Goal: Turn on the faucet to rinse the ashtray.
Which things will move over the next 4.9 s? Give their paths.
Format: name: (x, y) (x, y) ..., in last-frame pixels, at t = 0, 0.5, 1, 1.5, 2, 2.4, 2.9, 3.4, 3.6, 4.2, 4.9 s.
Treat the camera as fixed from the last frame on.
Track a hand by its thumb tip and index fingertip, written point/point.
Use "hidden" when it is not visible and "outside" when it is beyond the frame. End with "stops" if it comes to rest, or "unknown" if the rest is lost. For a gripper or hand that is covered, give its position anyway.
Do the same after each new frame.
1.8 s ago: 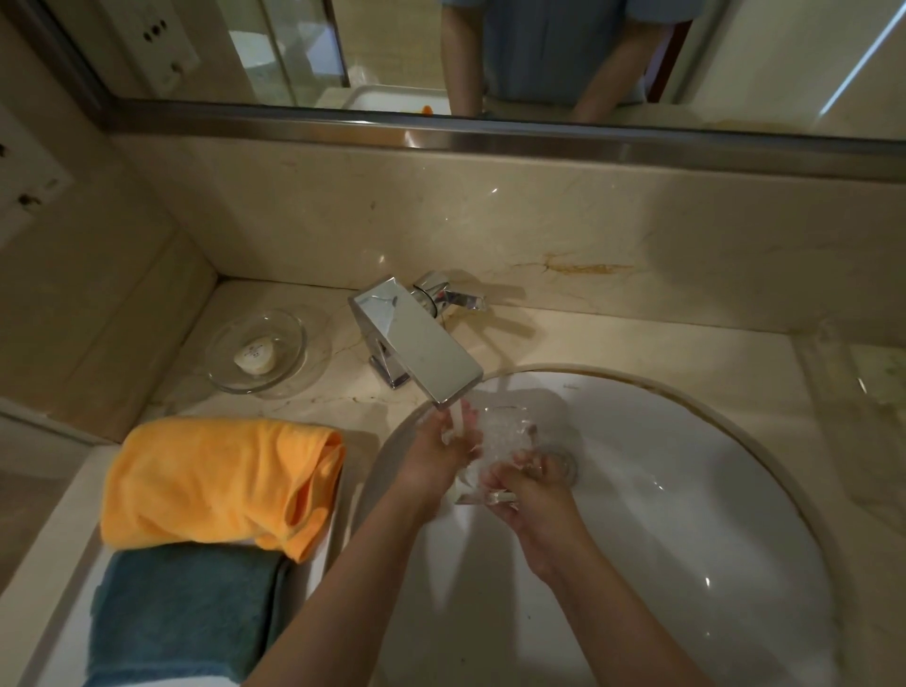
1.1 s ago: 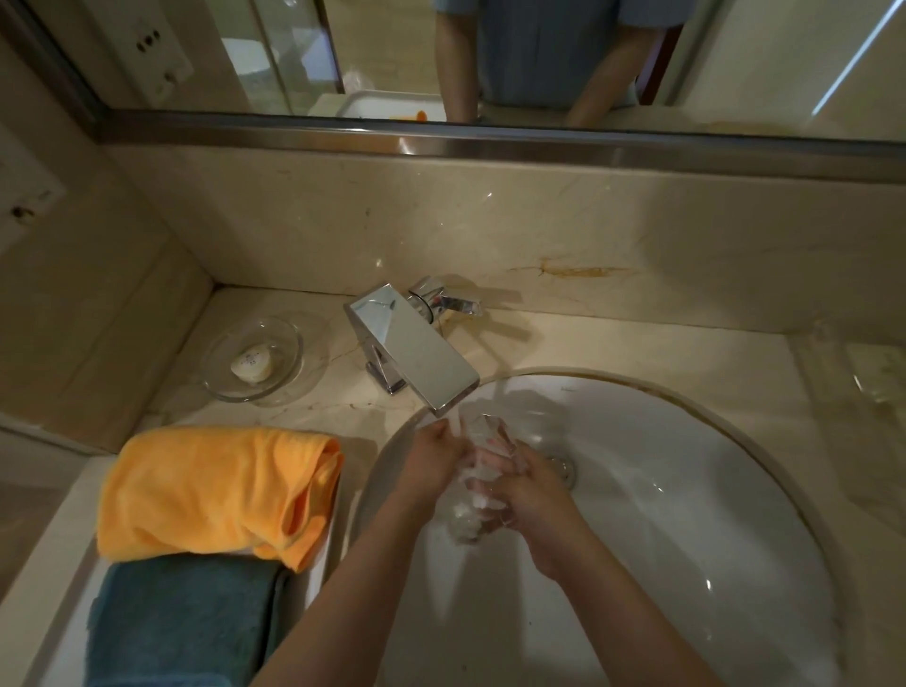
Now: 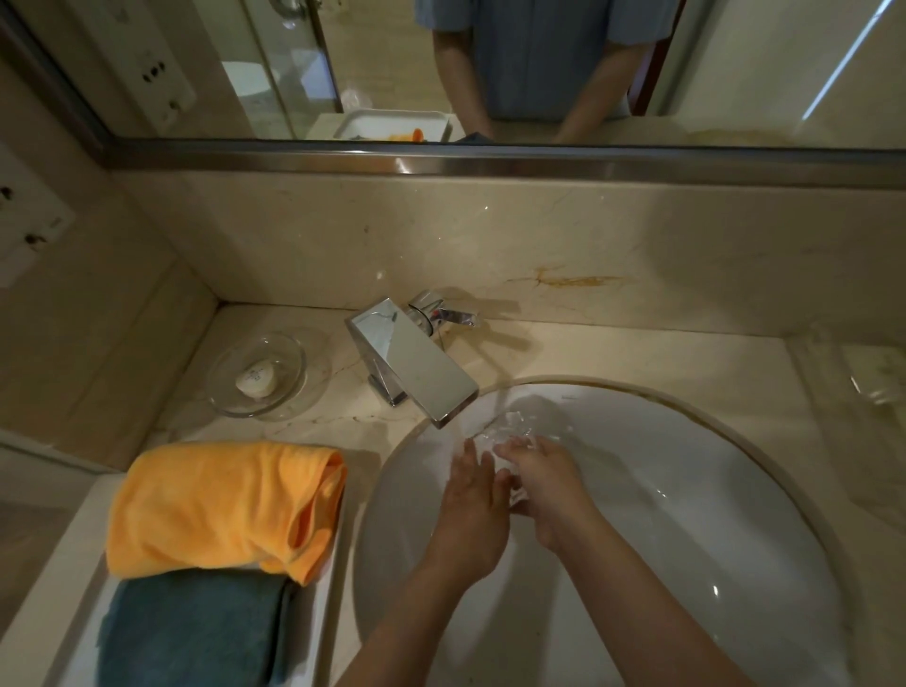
clear glass ashtray: (505, 456) (505, 469) (493, 478) (473, 482) (472, 489) (472, 486) (467, 478) (478, 486) (468, 474) (489, 472) (494, 486)
left hand: (501, 460)/(488, 425) (509, 482)/(493, 430) (505, 496)/(478, 482) (475, 435)/(483, 457) (452, 431)/(492, 448) (449, 432)/(496, 439) (441, 430)/(483, 432) (441, 434)/(490, 444) (438, 430)/(480, 446) (458, 457)/(478, 472) (459, 446)/(486, 443)
right hand: (497, 446)/(490, 441) (509, 470)/(502, 435) (499, 472)/(488, 467) (477, 432)/(495, 440) (494, 428)/(502, 437) (466, 438)/(472, 411) (447, 480)/(438, 430) (500, 499)/(451, 450) (488, 480)/(455, 445) (476, 480)/(472, 445) (496, 487)/(472, 465)

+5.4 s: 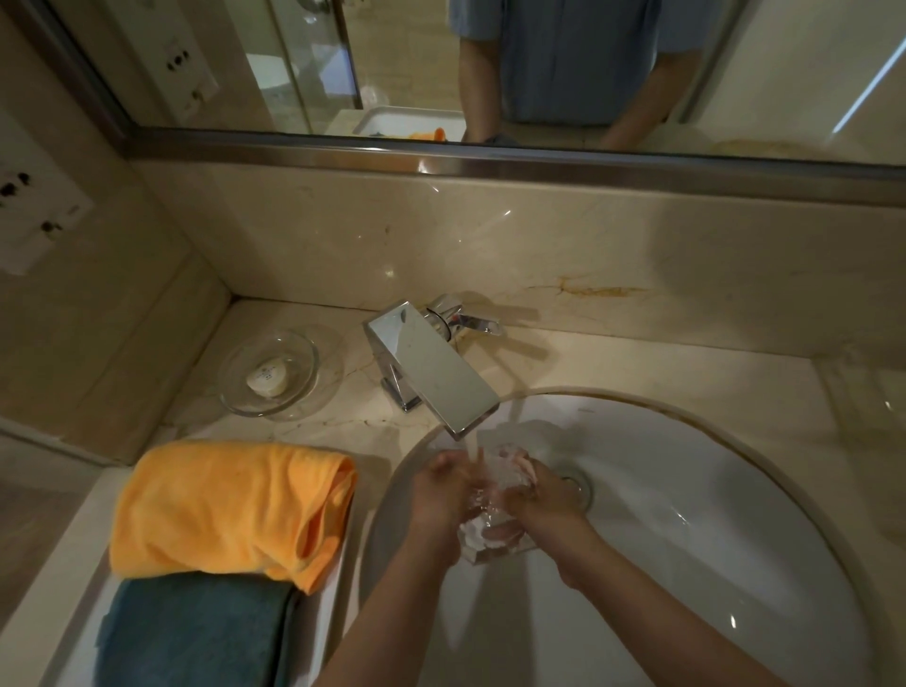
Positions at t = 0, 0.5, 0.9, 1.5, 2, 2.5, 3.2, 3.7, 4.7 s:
clear glass ashtray: (495, 503) (500, 526) (499, 485) (494, 507) (499, 492) (500, 471) (495, 479) (506, 479) (474, 476)
left hand: (479, 460)/(483, 461) (490, 441)/(517, 483) (454, 437)/(505, 452) (455, 459)/(481, 461) (476, 471)/(504, 467) (472, 429)/(506, 432) (484, 440)/(506, 454) (481, 482)/(513, 444) (470, 439)/(492, 436)
right hand: (491, 497)/(487, 453) (507, 511)/(477, 486) (511, 454)/(505, 437) (490, 483)/(470, 481) (504, 474)/(498, 456) (498, 484)/(493, 456) (503, 443)/(493, 458) (509, 442)/(496, 450) (461, 497)/(450, 465)

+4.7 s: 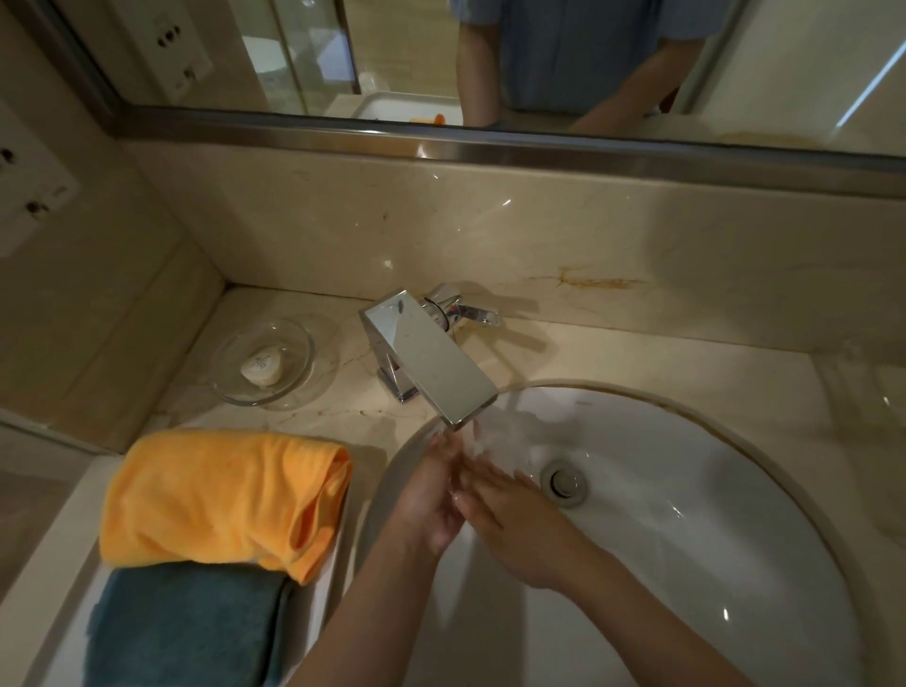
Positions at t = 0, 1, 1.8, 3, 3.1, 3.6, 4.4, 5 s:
clear glass ashtray: (470, 467) (471, 461) (512, 460) (492, 484) (490, 485) (513, 471) (489, 463) (472, 501)
left hand: (467, 431)/(490, 427) (481, 410)/(506, 422) (512, 420)/(490, 410) (468, 424)/(506, 452) (469, 425)/(500, 447) (498, 440)/(526, 448) (531, 484)/(522, 451) (439, 458)/(439, 434)
right hand: (457, 488)/(446, 456) (463, 465)/(448, 449) (527, 421)/(472, 427) (529, 431)/(505, 441) (531, 434)/(507, 442) (521, 433)/(479, 443) (488, 441)/(448, 429) (457, 464)/(406, 468)

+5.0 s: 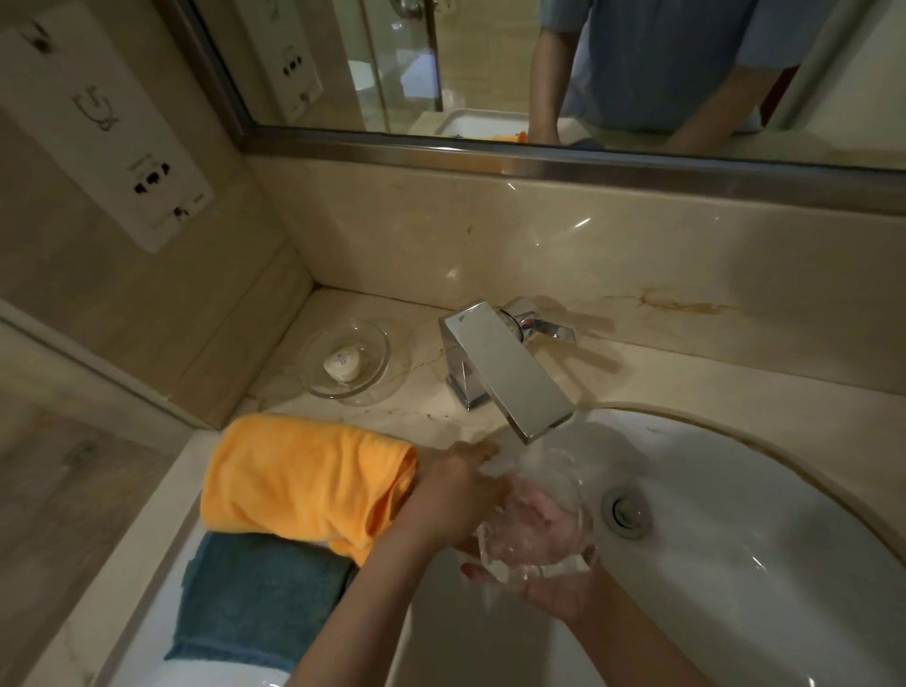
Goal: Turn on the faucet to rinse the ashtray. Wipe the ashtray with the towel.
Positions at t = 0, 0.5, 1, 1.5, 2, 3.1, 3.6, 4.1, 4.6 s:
clear glass ashtray: (535, 517) (555, 502) (580, 488) (555, 503) (537, 525) (621, 622) (580, 613) (568, 617) (462, 649)
left hand: (504, 470)/(504, 446) (516, 454)/(530, 439) (542, 462)/(555, 479) (511, 476)/(527, 489) (501, 493)/(500, 470) (548, 612)/(604, 583) (458, 610)/(439, 524) (166, 657)/(165, 626) (217, 603)/(175, 568)
right hand: (525, 478)/(472, 476) (564, 457)/(521, 487) (616, 346)/(612, 313) (585, 342)/(575, 306) (574, 460)/(550, 447) (657, 613)/(604, 594) (633, 647)/(578, 584) (569, 593)/(561, 595) (455, 622)/(449, 620)

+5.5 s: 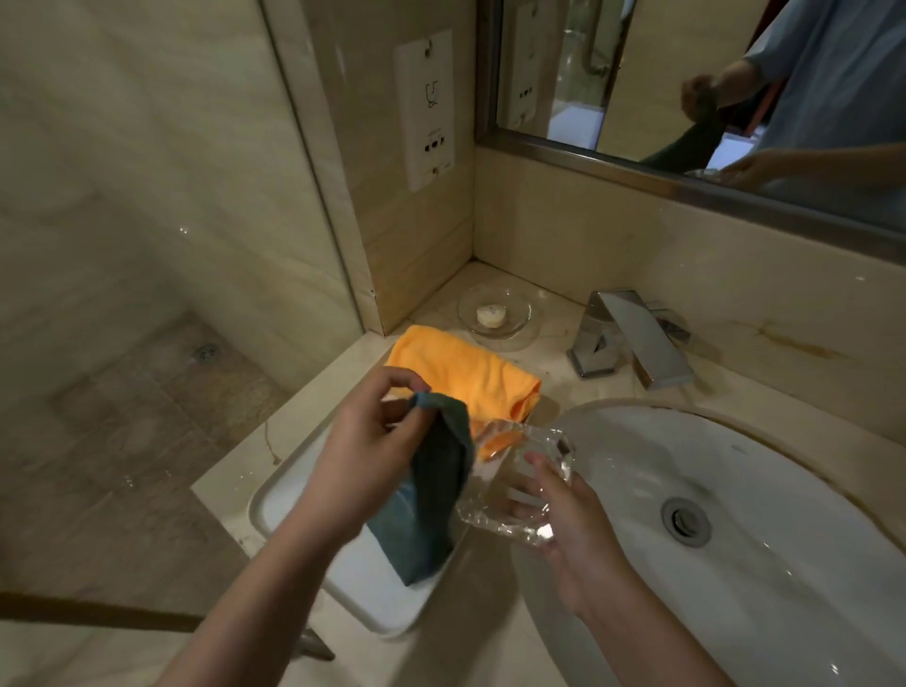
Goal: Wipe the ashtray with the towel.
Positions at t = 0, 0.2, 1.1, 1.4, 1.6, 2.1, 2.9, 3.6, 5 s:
clear glass ashtray: (515, 480) (516, 477) (516, 460) (512, 468) (507, 463) (514, 459) (513, 473) (532, 446) (450, 452)
dark teal towel: (422, 484) (442, 484) (458, 468) (452, 459) (446, 463) (447, 482) (450, 465) (458, 458) (462, 455)
left hand: (428, 391)/(437, 388) (507, 445)/(525, 441) (519, 510)/(542, 444) (490, 482)/(514, 413) (492, 480)/(493, 401) (516, 487)/(552, 460) (487, 493)/(486, 399) (460, 479)/(499, 415) (468, 429)/(523, 434)
right hand: (526, 454)/(511, 449) (517, 447)/(495, 445) (574, 420)/(488, 420) (565, 432)/(491, 422) (562, 428)/(487, 417) (563, 411)/(481, 430) (543, 413)/(478, 403) (520, 427)/(518, 390) (460, 430)/(514, 361)

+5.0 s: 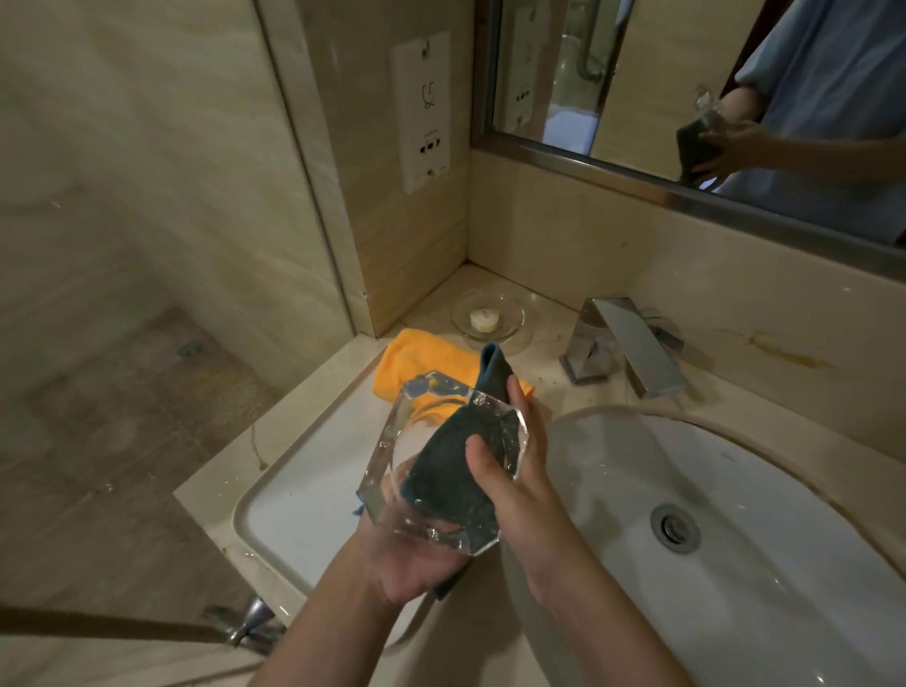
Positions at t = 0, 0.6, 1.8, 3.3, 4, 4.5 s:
clear glass ashtray: (443, 462) (481, 457) (481, 514) (527, 435) (536, 418) (555, 391)
dark teal towel: (456, 465) (445, 462) (450, 492) (456, 492) (462, 490) (429, 458)
left hand: (461, 438)/(517, 443) (426, 414)/(465, 401) (454, 461)/(478, 460) (458, 418)/(497, 424) (462, 402)/(515, 430) (485, 411)/(511, 380)
right hand: (454, 441)/(510, 370) (497, 421)/(494, 383) (463, 457)/(449, 451) (546, 382)/(543, 361) (570, 368)/(561, 347) (595, 382)/(611, 367)

